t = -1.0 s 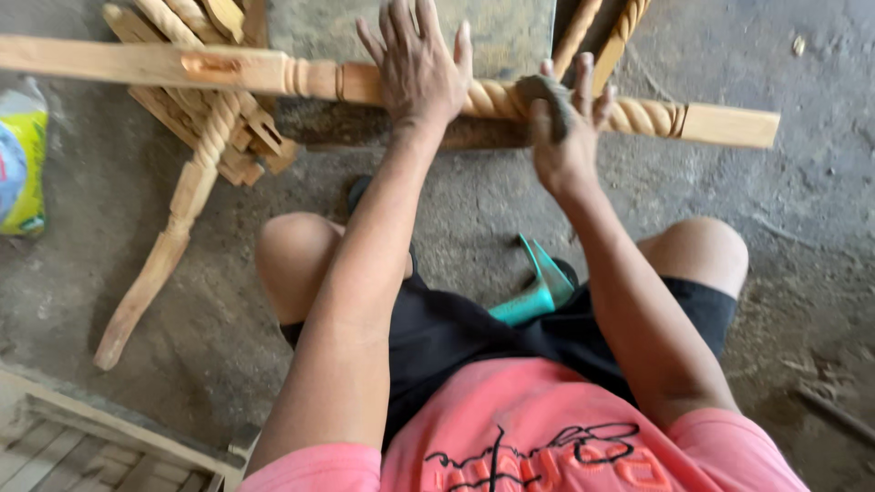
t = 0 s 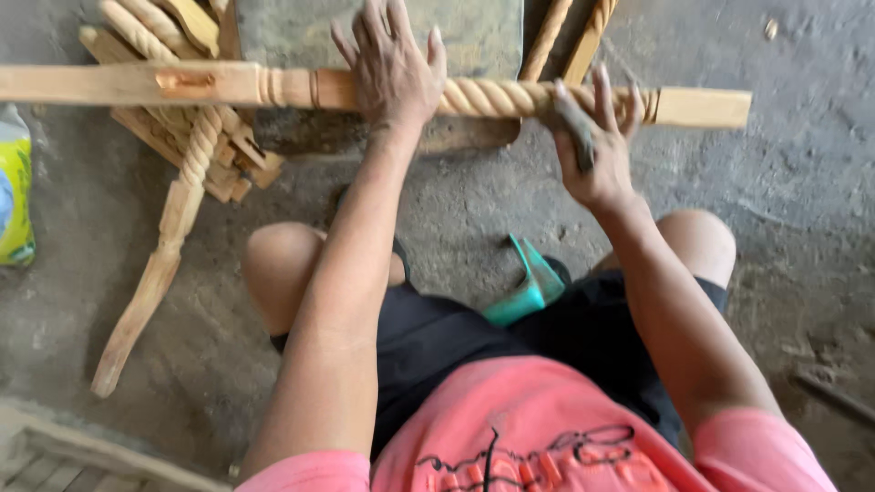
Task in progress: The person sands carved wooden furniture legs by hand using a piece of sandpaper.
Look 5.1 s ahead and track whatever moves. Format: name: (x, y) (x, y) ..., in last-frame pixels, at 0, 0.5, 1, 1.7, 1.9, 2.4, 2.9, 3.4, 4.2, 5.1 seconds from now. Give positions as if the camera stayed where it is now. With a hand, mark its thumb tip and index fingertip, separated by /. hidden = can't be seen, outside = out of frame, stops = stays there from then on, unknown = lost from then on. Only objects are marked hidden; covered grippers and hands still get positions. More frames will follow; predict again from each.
long spiral-carved wooden leg with mortise slot: (344, 90) (348, 98) (342, 87) (341, 92) (340, 79) (337, 73) (342, 94) (342, 80) stops
dark piece of sandpaper: (573, 128) (584, 135) (568, 97) (574, 133) (528, 74) (592, 94) (613, 110) (577, 68) (597, 94) (597, 72)
right hand: (558, 131)/(548, 102) (563, 122)/(554, 98) (553, 107)/(543, 82) (554, 133)/(555, 94) (525, 94)/(520, 63) (575, 101)/(573, 69) (590, 97)/(579, 75) (568, 73)/(557, 57) (585, 98)/(576, 72) (592, 84)/(583, 61)

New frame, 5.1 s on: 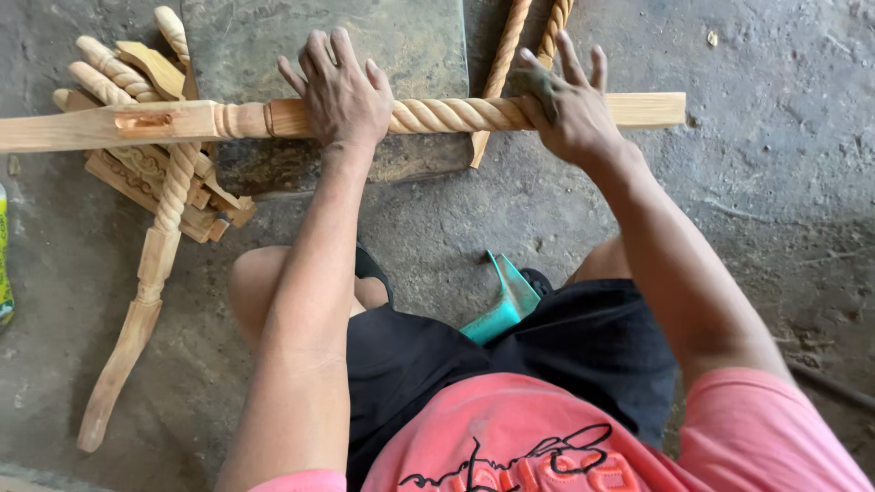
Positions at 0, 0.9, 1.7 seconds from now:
dark piece of sandpaper: (537, 89) (598, 107) (606, 119)
right hand: (534, 100)/(525, 80) (573, 109)/(560, 88) (585, 111)/(574, 97)

